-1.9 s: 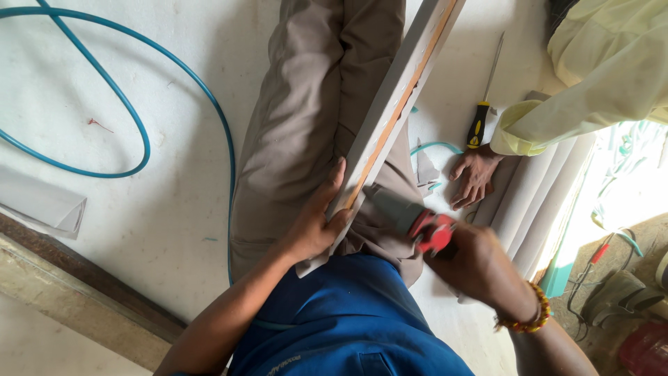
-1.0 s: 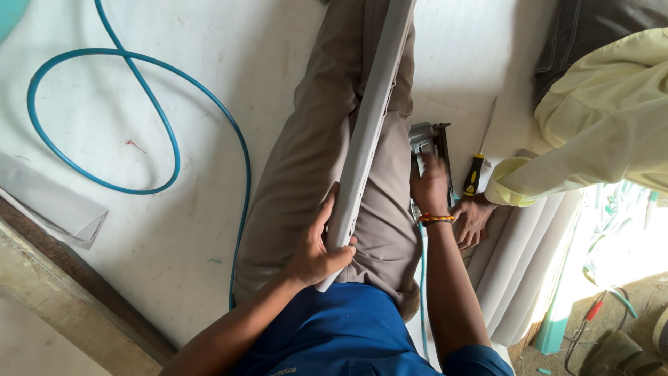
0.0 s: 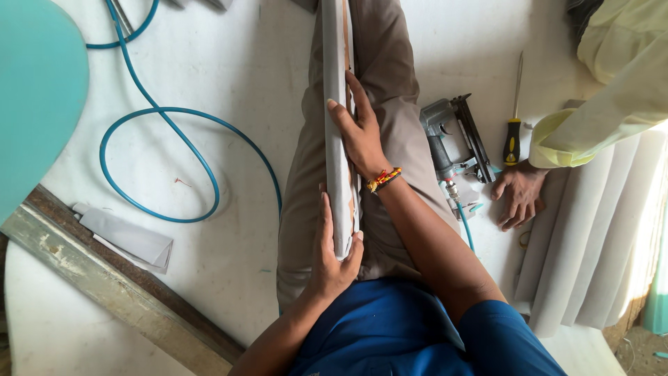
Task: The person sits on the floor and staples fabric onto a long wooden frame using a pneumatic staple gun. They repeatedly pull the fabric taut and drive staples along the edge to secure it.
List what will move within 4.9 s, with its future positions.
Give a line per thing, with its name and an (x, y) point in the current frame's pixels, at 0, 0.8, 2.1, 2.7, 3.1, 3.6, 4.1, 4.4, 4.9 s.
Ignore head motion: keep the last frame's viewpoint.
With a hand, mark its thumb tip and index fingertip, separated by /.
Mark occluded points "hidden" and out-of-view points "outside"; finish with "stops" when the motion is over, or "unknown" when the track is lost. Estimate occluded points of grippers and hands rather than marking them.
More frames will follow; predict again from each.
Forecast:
long wooden frame wrapped in grey fabric: (339, 115) (339, 107) (342, 86) (340, 105) (331, 108) (325, 106) (321, 100) (321, 101) (347, 91)
grey and red pneumatic staple gun: (455, 141) (454, 108) (394, 206) (422, 186) (403, 208) (397, 202) (361, 211) (462, 176) (499, 246)
left hand: (358, 234)/(324, 194) (353, 228)/(327, 190) (355, 226)/(348, 197) (351, 228)/(303, 192) (336, 229)/(300, 200) (324, 217)/(297, 186) (323, 217)/(300, 188) (324, 224)/(282, 193) (335, 224)/(339, 198)
right hand: (333, 103)/(347, 72) (451, 123)/(460, 118) (428, 238)/(416, 215) (438, 221)/(456, 214) (432, 241)/(438, 222) (425, 237)/(433, 220) (394, 236)/(395, 217) (465, 215)/(477, 173) (487, 269)/(509, 256)

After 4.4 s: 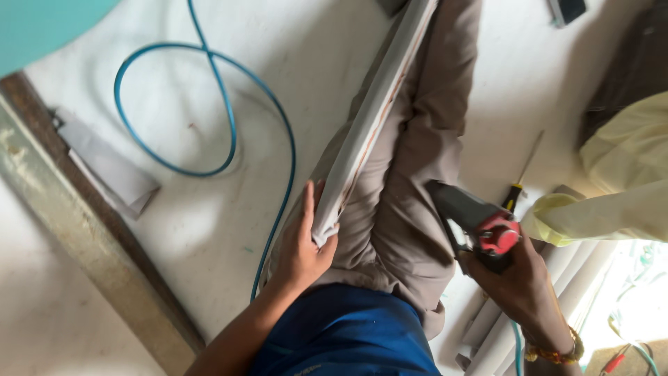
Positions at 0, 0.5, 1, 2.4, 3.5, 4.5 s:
long wooden frame wrapped in grey fabric: (376, 110) (399, 111) (402, 145) outside outside hidden
grey and red pneumatic staple gun: (478, 222) (466, 305) (463, 369) stops
blue air hose: (223, 94) (223, 94) (223, 94) (223, 94) (432, 160) (403, 161)
left hand: (333, 225)/(308, 181) (338, 231)/(359, 205) (332, 232)/(337, 205) (310, 275)/(324, 271) (472, 215)/(474, 204) (520, 219)/(543, 184)
right hand: (467, 259)/(488, 225) (450, 324)/(473, 317) (475, 287)/(476, 264) (473, 205)/(502, 185) outside (591, 291)/(613, 283)

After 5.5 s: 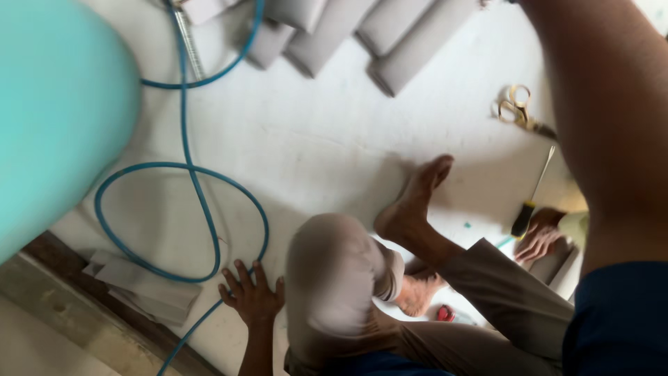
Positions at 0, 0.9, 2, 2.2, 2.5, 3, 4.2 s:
left hand: (283, 273)/(259, 257) (555, 315)/(553, 292) outside/(610, 169) outside outside outside unknown
right hand: (411, 63)/(409, 23) outside/(568, 358) outside outside outside outside unknown

